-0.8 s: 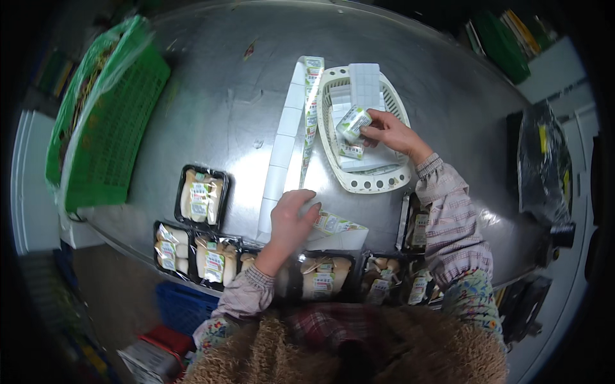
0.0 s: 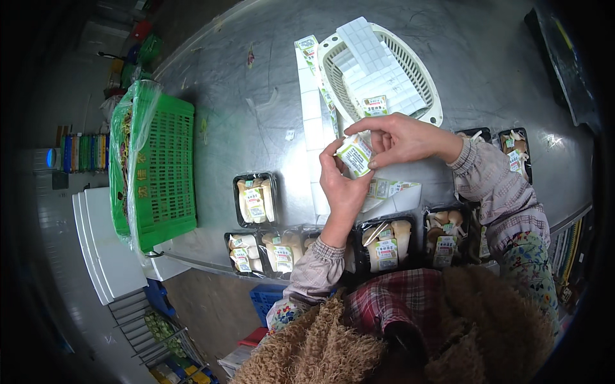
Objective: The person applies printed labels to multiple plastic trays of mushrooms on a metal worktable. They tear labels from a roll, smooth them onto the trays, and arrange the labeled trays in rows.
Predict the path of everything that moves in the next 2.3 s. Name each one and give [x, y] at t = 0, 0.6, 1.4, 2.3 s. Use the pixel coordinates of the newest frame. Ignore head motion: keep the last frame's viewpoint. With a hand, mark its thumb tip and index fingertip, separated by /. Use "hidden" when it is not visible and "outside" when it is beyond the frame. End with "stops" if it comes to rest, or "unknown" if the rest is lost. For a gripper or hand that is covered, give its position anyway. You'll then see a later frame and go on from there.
small roll of printed labels: [355, 156] [362, 78] [349, 78] [349, 78]
stack of white label sheets: [381, 79] [381, 79] [373, 76] [363, 69]
left hand: [371, 166]/[340, 143] [367, 166]/[336, 143] [368, 169]/[352, 153] [388, 160]/[374, 135]
right hand: [375, 167]/[350, 135] [375, 98]/[361, 61] [407, 110]/[405, 106] [378, 59]/[382, 57]

